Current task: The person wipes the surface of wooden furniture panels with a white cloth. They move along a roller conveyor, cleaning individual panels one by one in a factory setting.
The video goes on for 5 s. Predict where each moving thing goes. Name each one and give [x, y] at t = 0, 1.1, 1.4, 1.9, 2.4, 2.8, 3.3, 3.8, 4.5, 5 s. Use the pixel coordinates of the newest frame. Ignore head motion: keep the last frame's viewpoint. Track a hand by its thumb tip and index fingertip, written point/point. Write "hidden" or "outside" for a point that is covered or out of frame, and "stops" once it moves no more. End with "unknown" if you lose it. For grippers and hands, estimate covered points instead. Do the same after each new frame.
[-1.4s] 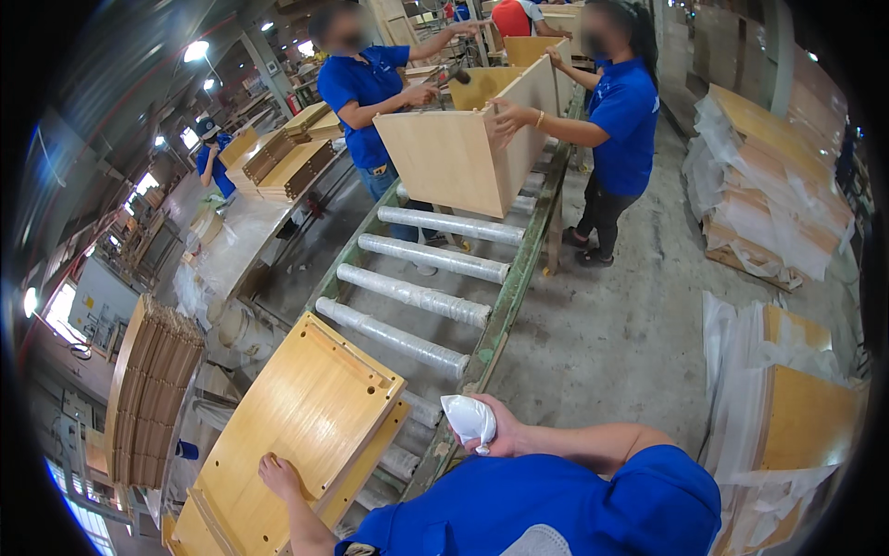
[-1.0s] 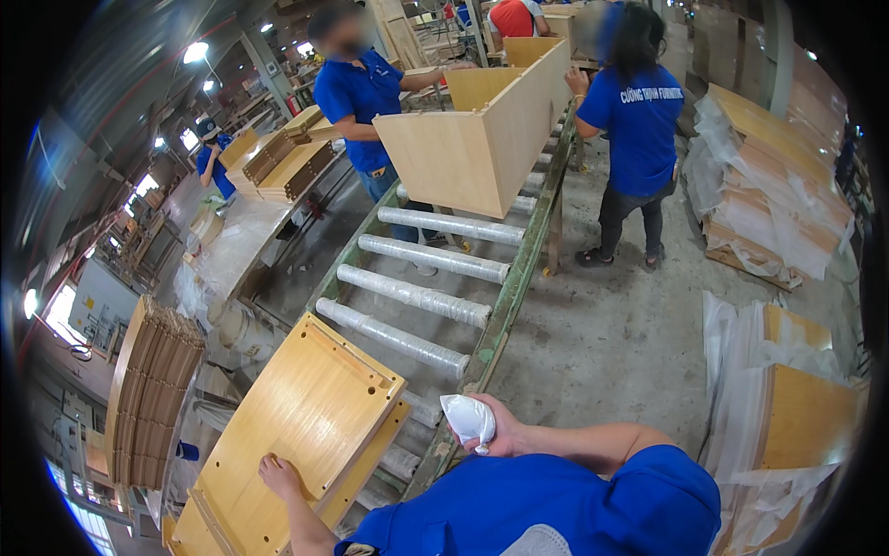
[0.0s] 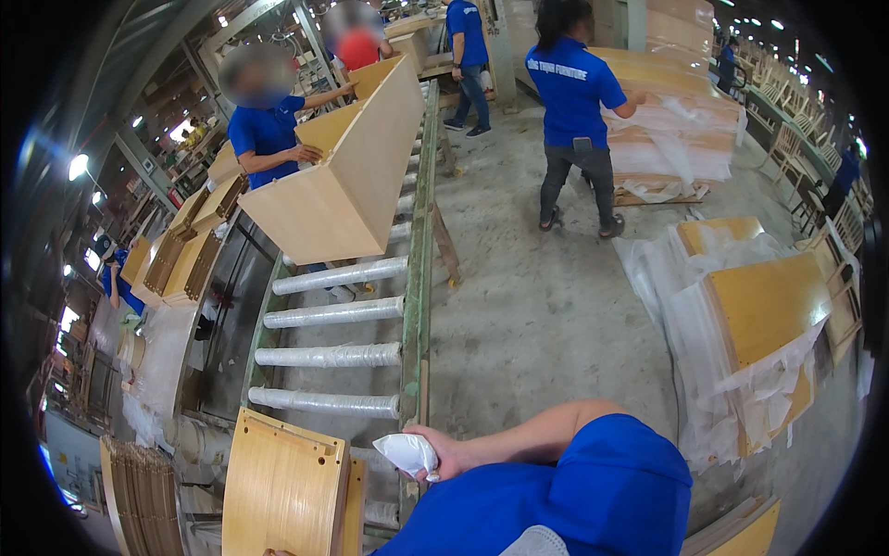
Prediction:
white plastic glue pouch: [408, 453] [422, 449] [418, 458] [468, 505] [510, 529] [599, 498] [728, 450] [740, 386] [768, 386] [759, 395]
left hand: [275, 548]/[273, 548] [278, 549]/[271, 548] [269, 545]/[267, 545] [274, 542]/[268, 539] [265, 537]/[256, 532] [476, 478]/[477, 472] [582, 468]/[574, 463] [618, 383]/[611, 384] [689, 294]/[689, 289] [707, 280]/[699, 270]
right hand: [401, 430]/[392, 448] [412, 429]/[399, 446] [416, 435]/[402, 451] [471, 483]/[449, 496] [518, 507]/[494, 520] [615, 474]/[590, 484] [738, 433]/[728, 429] [753, 373]/[739, 360] [781, 385]/[771, 365] [769, 394]/[762, 381]

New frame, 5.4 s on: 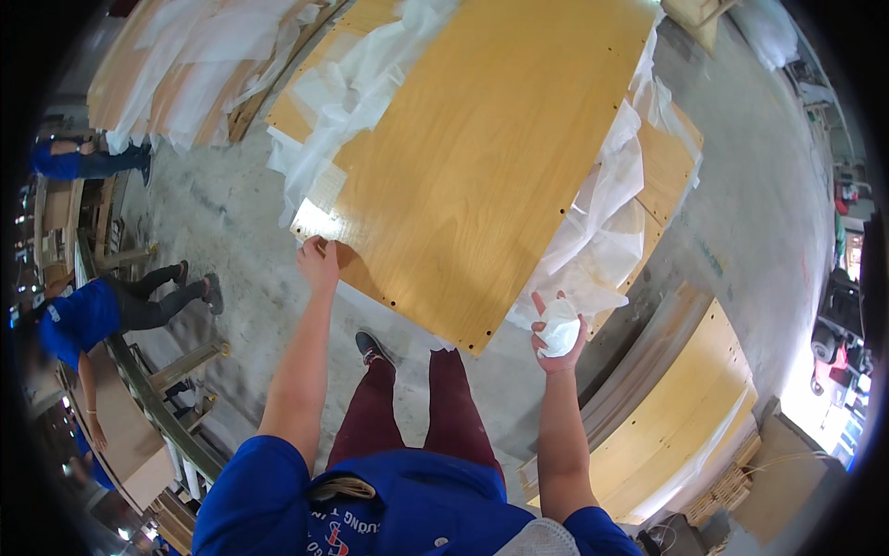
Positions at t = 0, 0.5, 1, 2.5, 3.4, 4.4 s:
white plastic glue pouch: [558, 328] [550, 291] [520, 297] [423, 341] [400, 296] [278, 205]
long yellow wooden panel with drilled holes: [497, 139] [497, 139] [497, 139] [421, 183] [378, 193] [327, 213]
left hand: [331, 239]/[317, 236] [418, 314]/[436, 327] [412, 316]/[419, 314] [238, 287]/[252, 293] [248, 306]/[264, 314] [225, 254]/[237, 253]
right hand: [584, 312]/[561, 288] [571, 270]/[545, 257] [538, 273]/[507, 268] [434, 312]/[403, 311] [408, 260]/[379, 268] [281, 173]/[265, 184]

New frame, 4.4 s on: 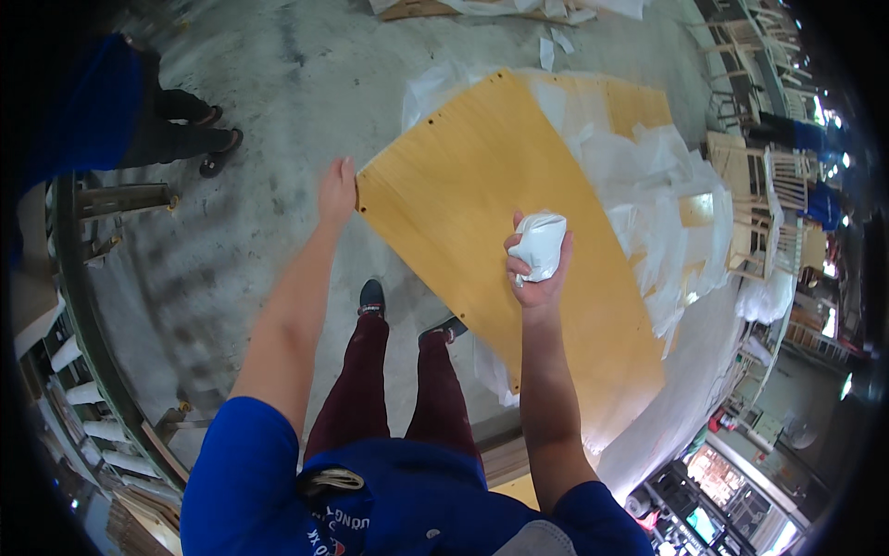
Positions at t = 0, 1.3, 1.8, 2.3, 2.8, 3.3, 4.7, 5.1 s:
white plastic glue pouch: [539, 246] [542, 92] [538, 91] [505, 108] [474, 125] [456, 132] [384, 182] [401, 205]
long yellow wooden panel with drilled holes: [535, 271] [526, 256] stops
left hand: [353, 159]/[353, 163] [325, 344]/[330, 350] [329, 347]/[334, 352] [322, 355]/[326, 360] [315, 362]/[319, 367] stops
right hand: [575, 237]/[546, 214] [530, 82]/[558, 76] [525, 83]/[549, 77] [493, 101]/[518, 91] [460, 119]/[485, 106] [443, 128]/[468, 114] [372, 182]/[390, 157] [388, 204]/[408, 185]

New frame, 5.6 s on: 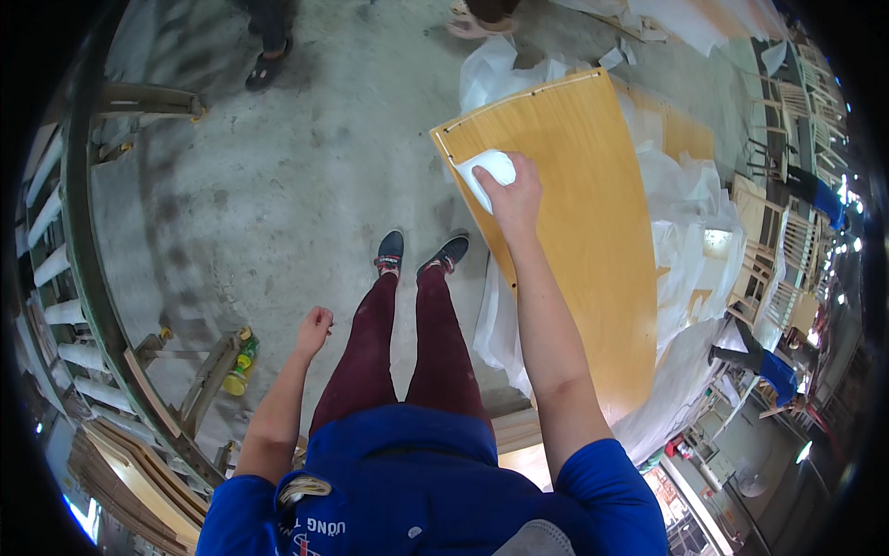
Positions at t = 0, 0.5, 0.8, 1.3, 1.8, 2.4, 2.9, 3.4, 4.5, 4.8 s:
white plastic glue pouch: [486, 174] [519, 251] [533, 291] [530, 303] [539, 329] [553, 382] [551, 382] [557, 398] [563, 430] [566, 443]
left hand: [331, 312]/[332, 316] [345, 298]/[344, 301] [350, 299]/[349, 302] [360, 302]/[359, 303] [365, 301]/[363, 302] [522, 317]/[527, 311] [557, 314]/[576, 303] [579, 330]/[596, 322] [604, 333]/[618, 320] [606, 332]/[619, 319]
right hand: [477, 171]/[499, 159] [512, 246]/[532, 235] [526, 287]/[545, 279] [526, 299]/[543, 294] [535, 326]/[552, 320] [552, 378]/[566, 376] [551, 379]/[561, 377] [557, 396]/[567, 395] [564, 428]/[568, 430] [568, 440]/[570, 444]

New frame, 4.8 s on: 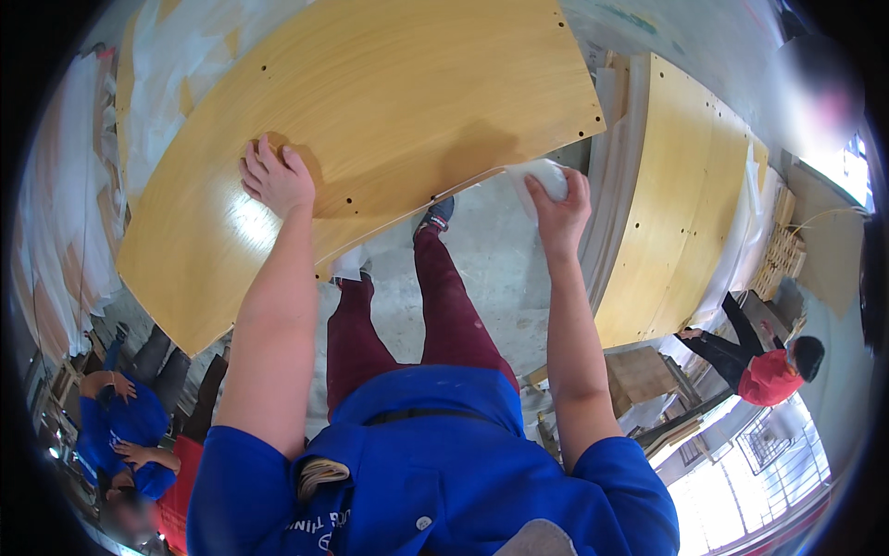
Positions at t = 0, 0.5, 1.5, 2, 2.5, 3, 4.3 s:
white plastic glue pouch: [539, 182] [610, 156] [627, 106] outside outside outside [620, 98]
right hand: [530, 178]/[553, 170] [605, 147]/[623, 150] [622, 96]/[642, 93] outside outside outside [613, 91]/[632, 84]

